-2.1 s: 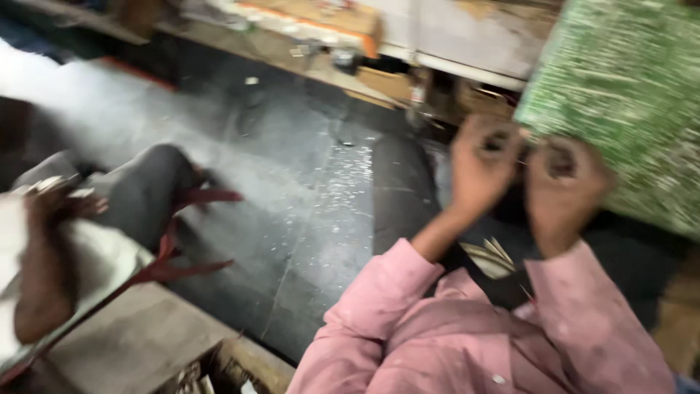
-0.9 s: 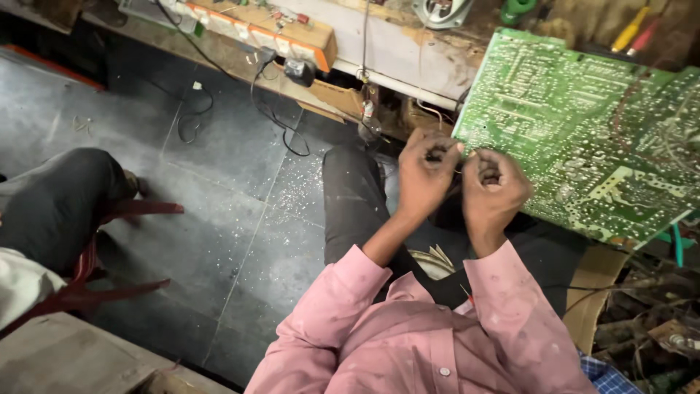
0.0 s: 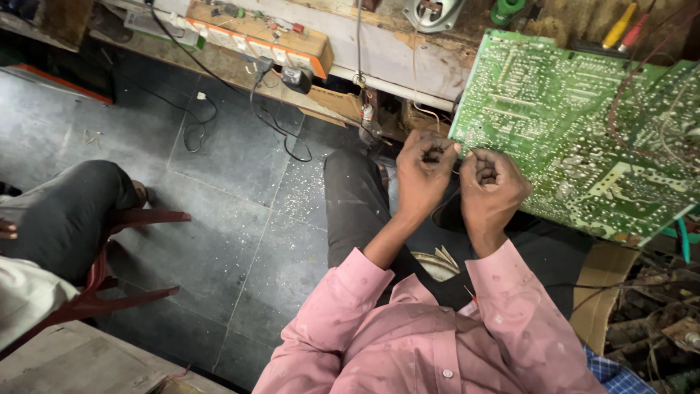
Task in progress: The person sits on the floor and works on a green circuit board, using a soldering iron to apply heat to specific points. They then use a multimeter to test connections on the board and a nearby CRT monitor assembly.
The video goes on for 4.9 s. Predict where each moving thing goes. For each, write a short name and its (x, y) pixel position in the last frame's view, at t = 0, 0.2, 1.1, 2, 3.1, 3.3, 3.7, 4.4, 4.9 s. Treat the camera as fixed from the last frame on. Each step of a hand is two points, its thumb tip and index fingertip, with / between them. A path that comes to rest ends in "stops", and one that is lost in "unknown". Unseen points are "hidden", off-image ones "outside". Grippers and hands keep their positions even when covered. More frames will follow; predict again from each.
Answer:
thin pale wire: (458, 162) (462, 157) (467, 159) (461, 168) (459, 146) (456, 152) (452, 143) (463, 125) (471, 110)
left hand: (456, 148)/(452, 144) (459, 141)/(454, 137) (462, 146)/(453, 148) (456, 156)/(447, 157) (447, 145)/(441, 144) (446, 141)/(440, 143) (443, 127)/(437, 127) (460, 111)/(453, 110) (469, 96)/(461, 95)
right hand: (471, 155)/(477, 154) (474, 149)/(480, 147) (483, 164)/(482, 160) (475, 174)/(478, 165) (474, 163)/(475, 157) (476, 161)/(477, 156) (465, 140)/(470, 140) (476, 122)/(486, 117) (482, 108)/(490, 103)

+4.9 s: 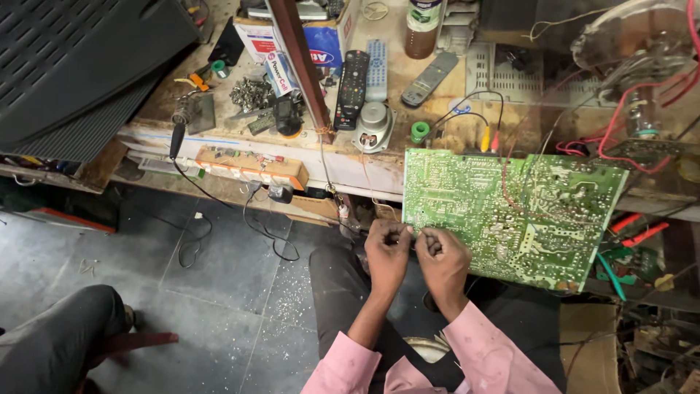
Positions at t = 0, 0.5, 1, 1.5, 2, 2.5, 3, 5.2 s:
thin pale wire: (413, 238) (343, 240) hidden hidden hidden hidden hidden hidden
AV cable with yellow and red plugs: (490, 139) (490, 139) (490, 139) (490, 139) (490, 139) (467, 81) (471, 87) (282, 216)
left hand: (409, 229)/(404, 228) (342, 257)/(340, 255) (209, 255)/(194, 255) (320, 261)/(309, 255) (340, 214)/(332, 206) (477, 86)/(460, 85) (474, 85)/(462, 85) (289, 212)/(288, 219)
right hand: (420, 235)/(425, 231) (389, 299)/(392, 293) (431, 324)/(431, 318) outside outside (572, 325)/(577, 312) outside unknown

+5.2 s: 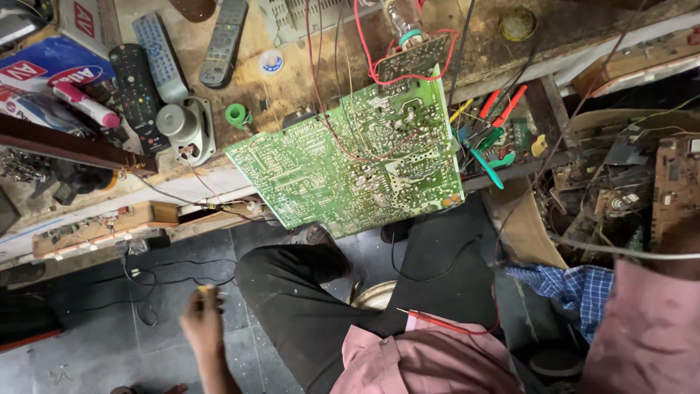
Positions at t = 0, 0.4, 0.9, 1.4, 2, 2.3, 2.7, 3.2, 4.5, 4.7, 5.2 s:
soldering iron with grey-blue handle: hidden (592, 163) (593, 172) (518, 180) (506, 183) (503, 187) (505, 184) (502, 182) (496, 191) (506, 189) (508, 187)
left hand: (209, 285)/(214, 289) (264, 242)/(238, 232) (432, 166)/(418, 155) (403, 163)/(396, 149) (405, 146)/(401, 144) (405, 147)/(402, 143) (406, 147)/(403, 144) (406, 142)/(402, 142) (414, 141)/(410, 144) (416, 142)/(411, 143) (432, 172)/(420, 163)

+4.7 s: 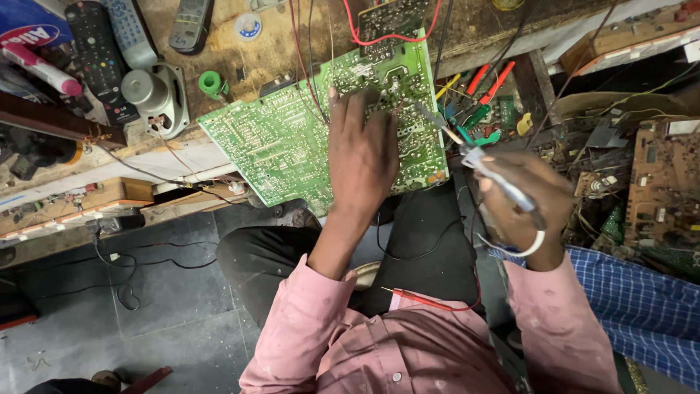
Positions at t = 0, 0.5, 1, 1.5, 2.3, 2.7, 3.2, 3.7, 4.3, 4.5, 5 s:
soldering iron with grey-blue handle: (483, 167) (485, 165) (482, 163) (484, 158) (482, 163) (481, 164) (484, 156) (487, 154) (490, 150) (491, 152) (504, 160)
left hand: (391, 118)/(386, 119) (409, 150)/(396, 141) (400, 141)/(397, 132) (403, 144)/(402, 139) (403, 137)/(403, 118) (405, 135)/(405, 121) (404, 136)/(407, 120) (404, 134)/(407, 123) (403, 131)/(408, 123) (407, 132)/(410, 121) (407, 138)/(409, 127)
right hand: (485, 176)/(486, 159) (489, 175)/(491, 160) (488, 179)/(483, 158) (489, 172)/(487, 149) (485, 178)/(484, 153) (487, 178)/(484, 152) (490, 174)/(486, 148) (491, 168)/(485, 144) (495, 165)/(490, 139) (498, 164)/(498, 142) (509, 171)/(511, 151)

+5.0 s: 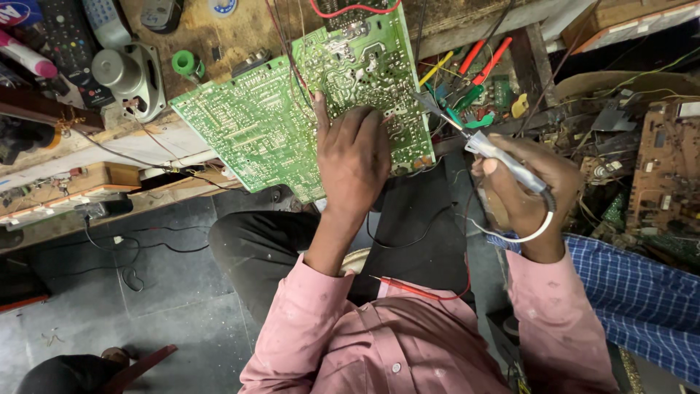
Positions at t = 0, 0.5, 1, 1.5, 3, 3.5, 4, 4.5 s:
soldering iron with grey-blue handle: (486, 149) (480, 143) (467, 140) (449, 141) (445, 133) (467, 147) (470, 148) (483, 136)
left hand: (379, 125)/(379, 112) (377, 126)/(379, 111) (381, 129)/(379, 109) (375, 122)/(377, 106) (365, 117)/(370, 98) (367, 142)/(362, 128) (356, 141)/(351, 127) (354, 142)/(350, 131)
right hand: (490, 162)/(495, 139) (479, 155)/(482, 133) (470, 155)/(468, 125) (448, 154)/(448, 125) (446, 146)/(449, 114) (468, 164)/(476, 137) (473, 159)/(476, 137) (498, 140)/(486, 125)

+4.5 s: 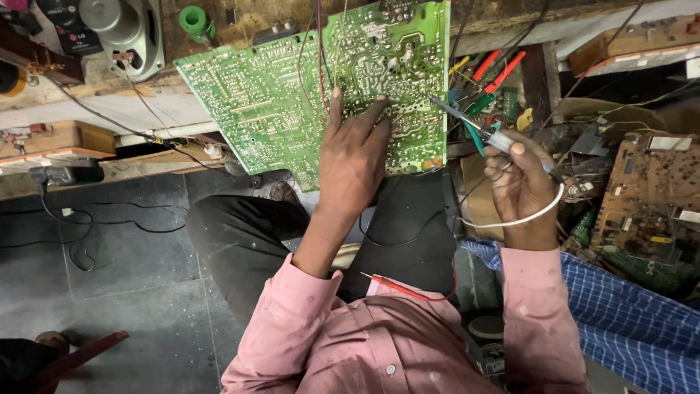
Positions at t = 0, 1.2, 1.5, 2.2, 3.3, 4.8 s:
soldering iron with grey-blue handle: (503, 142) (490, 163) (481, 166) (482, 168) (492, 164) (490, 171)
left hand: (390, 133)/(387, 121) (386, 137)/(386, 125) (384, 139)/(387, 133) (378, 144)/(387, 137) (393, 150)/(399, 147) (375, 147)/(394, 140)
right hand: (519, 148)/(506, 132) (488, 173)/(493, 153) (481, 177)/(489, 154) (477, 178)/(481, 158) (493, 174)/(492, 150) (490, 186)/(491, 159)

